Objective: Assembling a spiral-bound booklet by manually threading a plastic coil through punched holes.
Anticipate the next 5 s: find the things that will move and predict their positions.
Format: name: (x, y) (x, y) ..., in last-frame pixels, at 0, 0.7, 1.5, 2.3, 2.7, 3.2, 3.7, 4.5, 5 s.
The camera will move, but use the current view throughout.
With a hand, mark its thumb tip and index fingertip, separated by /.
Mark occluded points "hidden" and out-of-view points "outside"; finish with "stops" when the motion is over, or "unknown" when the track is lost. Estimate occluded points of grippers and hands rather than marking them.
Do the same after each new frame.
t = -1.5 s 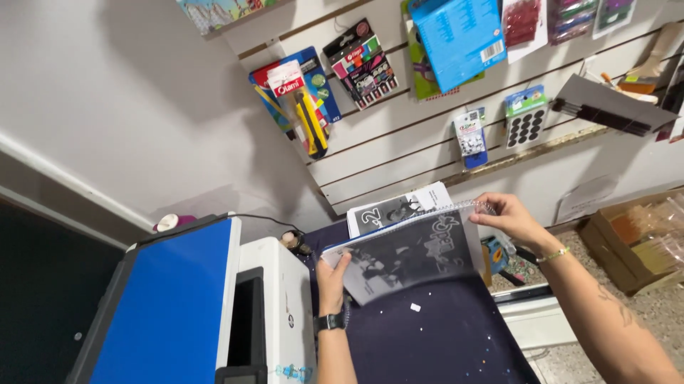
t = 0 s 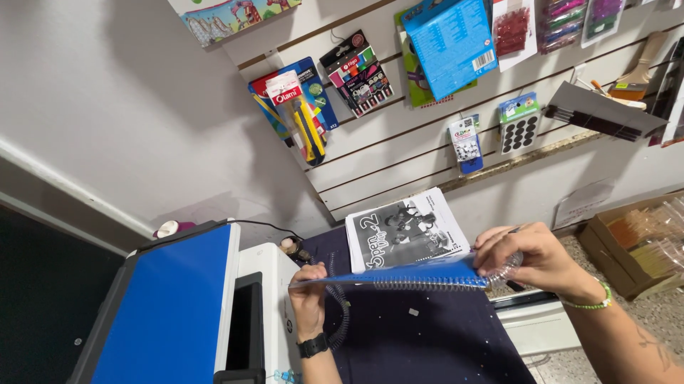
booklet with clear front and blue back cover: (395, 276) (421, 292) (430, 276) (415, 269) (416, 270) (415, 270) (416, 274) (413, 271) (426, 276)
clear plastic spiral coil: (460, 283) (486, 207) (504, 190) (470, 224) (471, 221) (473, 222) (474, 227) (476, 228) (474, 245)
left hand: (321, 280)/(317, 281) (326, 289)/(315, 268) (343, 285)/(339, 269) (355, 285)/(358, 280) (355, 284)/(358, 278) (343, 292)/(348, 287) (336, 293)/(337, 288) (328, 294)/(334, 286) (411, 271)/(402, 265)
right hand: (497, 278)/(495, 273) (497, 229)/(506, 206) (509, 206)/(514, 188) (478, 240)/(476, 234) (478, 233)/(477, 231) (479, 234)/(480, 235) (480, 233)/(478, 233) (482, 238)/(479, 236) (491, 257)/(480, 235)

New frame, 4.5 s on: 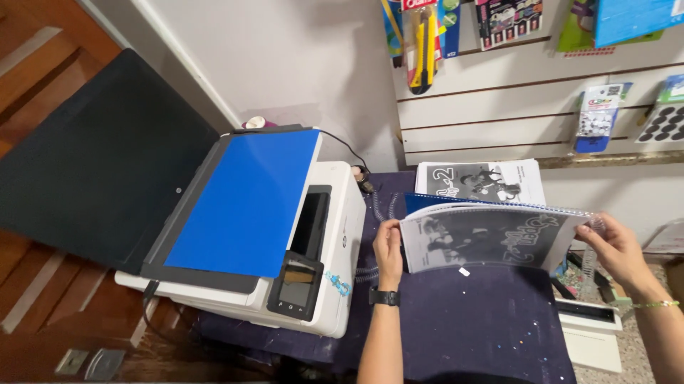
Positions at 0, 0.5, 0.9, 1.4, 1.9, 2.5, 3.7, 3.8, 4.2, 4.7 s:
booklet with clear front and blue back cover: (486, 235) (500, 244) (493, 246) (489, 242) (489, 244) (481, 240) (475, 233) (473, 233) (475, 234) (473, 244)
clear plastic spiral coil: (575, 214) (571, 229) (560, 228) (551, 218) (530, 217) (526, 215) (538, 209) (538, 208) (545, 208) (537, 214)
left hand: (394, 227)/(400, 223) (486, 234)/(478, 225) (480, 229)/(479, 224) (495, 224)/(491, 220) (512, 222)/(499, 214) (512, 221)/(511, 206) (525, 217)/(515, 203) (532, 215)/(512, 210) (529, 213)/(532, 204) (529, 225)/(524, 212)
right hand: (578, 227)/(574, 224) (587, 247)/(581, 222) (499, 226)/(498, 218) (495, 234)/(502, 216) (530, 220)/(533, 210) (528, 224)/(532, 203) (547, 216)/(550, 203) (546, 219)/(550, 204) (555, 213)/(553, 202) (548, 217)/(548, 211)

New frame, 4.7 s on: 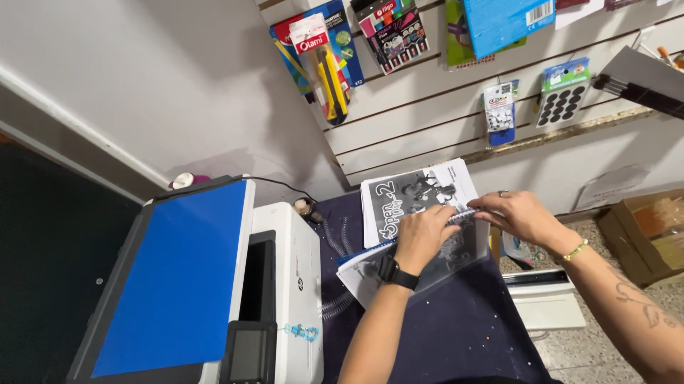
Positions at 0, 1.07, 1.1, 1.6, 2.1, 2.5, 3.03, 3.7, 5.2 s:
right hand: (475, 215)/(474, 209) (474, 218)/(477, 209) (474, 219)/(480, 209) (471, 219)/(474, 210) (467, 218)/(467, 210) (459, 228)/(460, 204) (463, 219)/(463, 208) (467, 215)/(465, 208) (467, 222)/(466, 203)

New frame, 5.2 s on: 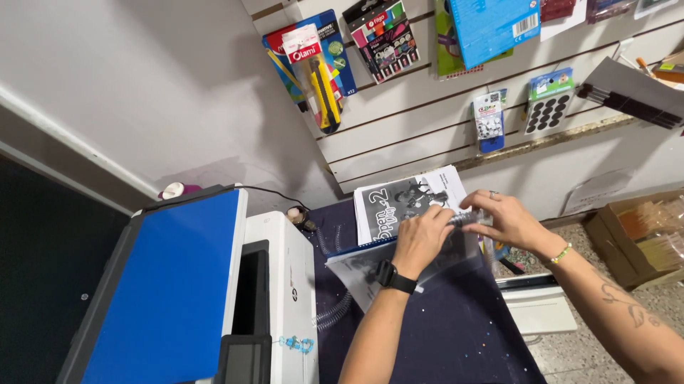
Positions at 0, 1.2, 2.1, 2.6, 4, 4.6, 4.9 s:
clear plastic spiral coil: (465, 218) (462, 220) (468, 221) (474, 221) (489, 226) (497, 231) (495, 227)

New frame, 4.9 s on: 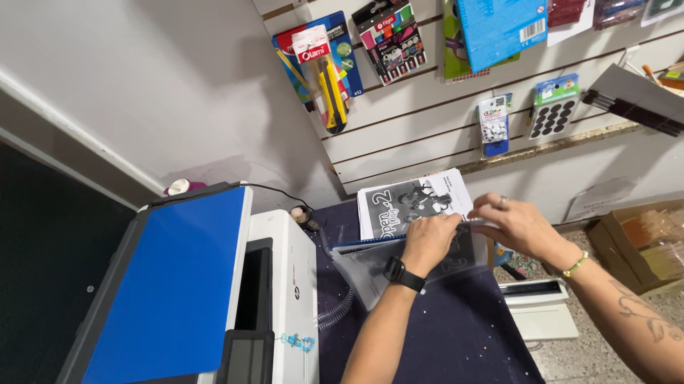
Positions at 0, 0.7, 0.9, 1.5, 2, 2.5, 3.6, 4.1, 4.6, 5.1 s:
booklet with clear front and blue back cover: (413, 260) (412, 259) (412, 260) (411, 259) (411, 259) (410, 258) (409, 257) (428, 253) (402, 263) (392, 247)
clear plastic spiral coil: (500, 230) (502, 229) (508, 241) (506, 238) (502, 245) (506, 233) (495, 222) hidden hidden hidden
left hand: (453, 231)/(456, 227) (454, 231)/(455, 226) (454, 232)/(456, 228) (455, 232)/(457, 226) (453, 230)/(450, 227) (452, 230)/(450, 225) (449, 230)/(451, 222) (398, 220)/(394, 205) (342, 230)/(335, 222) (341, 227)/(334, 221)
right hand: (474, 229)/(476, 219) (476, 230)/(476, 213) (475, 228)/(476, 223) (474, 226)/(480, 221) (480, 227)/(482, 220) (480, 228)/(476, 209) (479, 222)/(479, 204) (452, 197)/(453, 185) (362, 203)/(359, 189) (453, 222)/(433, 226)

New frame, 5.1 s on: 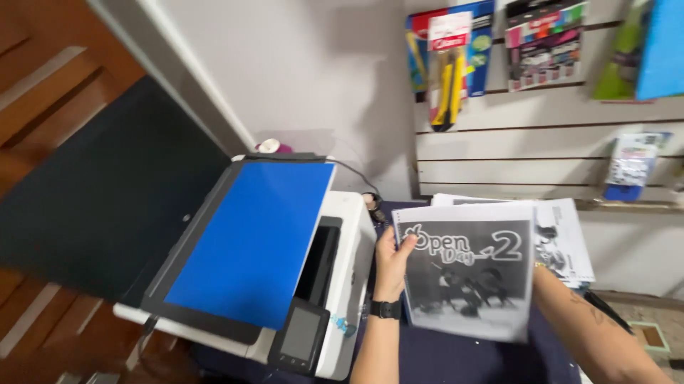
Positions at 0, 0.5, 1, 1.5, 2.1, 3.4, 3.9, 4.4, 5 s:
booklet with clear front and blue back cover: (466, 271) (488, 230) (512, 205) (545, 187) (541, 234) (533, 292) (537, 294) (537, 294) (543, 302)
left hand: (416, 233)/(410, 224) (442, 209)/(434, 197) (468, 205)/(465, 201) (481, 192)/(482, 184) (489, 234)/(476, 234) (455, 265)/(451, 252) (460, 275)/(456, 261) (457, 275)/(456, 265) (457, 273)/(450, 253)
right hand: (539, 262)/(510, 258) (519, 229)/(518, 229) (527, 211)/(530, 211) (566, 203)/(567, 201) (567, 269)/(571, 265) (597, 308)/(593, 297) (586, 311)/(592, 296) (586, 314)/(588, 301) (614, 324)/(619, 304)

